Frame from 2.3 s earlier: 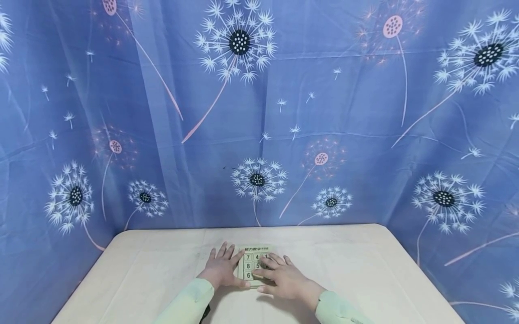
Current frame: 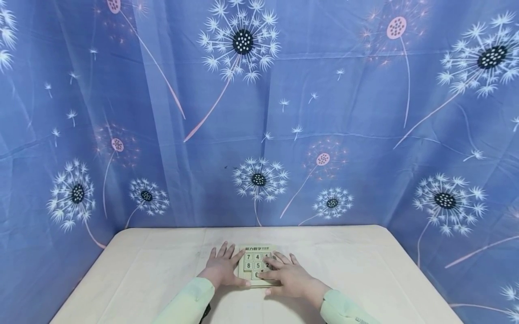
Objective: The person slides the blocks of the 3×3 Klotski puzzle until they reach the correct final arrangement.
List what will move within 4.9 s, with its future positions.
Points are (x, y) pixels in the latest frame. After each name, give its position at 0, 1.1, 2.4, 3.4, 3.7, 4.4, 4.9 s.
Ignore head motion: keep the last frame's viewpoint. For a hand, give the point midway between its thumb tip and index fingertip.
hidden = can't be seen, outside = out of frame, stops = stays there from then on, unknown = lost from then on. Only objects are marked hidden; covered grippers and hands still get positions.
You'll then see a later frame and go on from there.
right hand: (264, 285) (264, 282) (255, 272) (254, 275) (255, 277) unknown

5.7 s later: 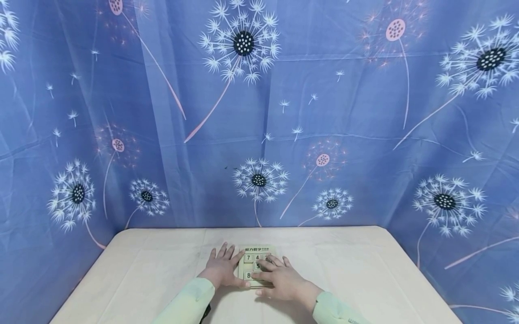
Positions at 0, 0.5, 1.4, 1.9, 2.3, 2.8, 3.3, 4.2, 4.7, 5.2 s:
right hand: (256, 285) (256, 282) (257, 268) (254, 265) (253, 266) unknown

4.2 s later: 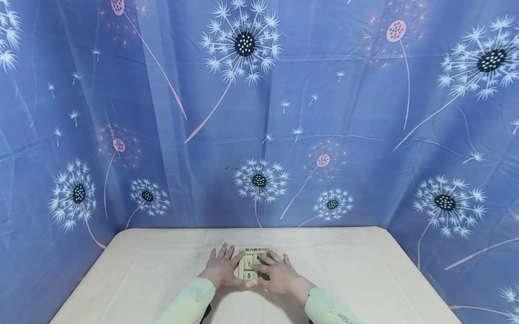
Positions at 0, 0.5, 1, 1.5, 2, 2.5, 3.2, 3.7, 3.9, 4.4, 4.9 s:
right hand: (253, 275) (253, 276) (254, 276) (255, 277) (261, 271) stops

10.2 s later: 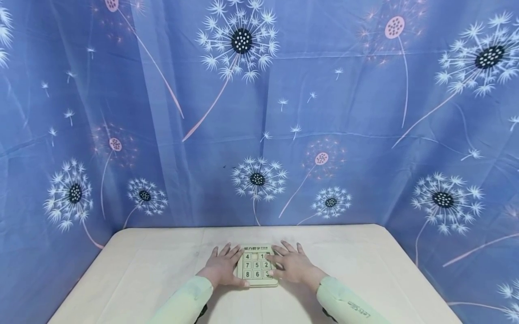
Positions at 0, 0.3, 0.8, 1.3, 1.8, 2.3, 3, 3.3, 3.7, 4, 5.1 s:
right hand: (269, 265) (267, 265) (264, 265) (263, 264) (270, 266) (273, 275) (271, 273) stops

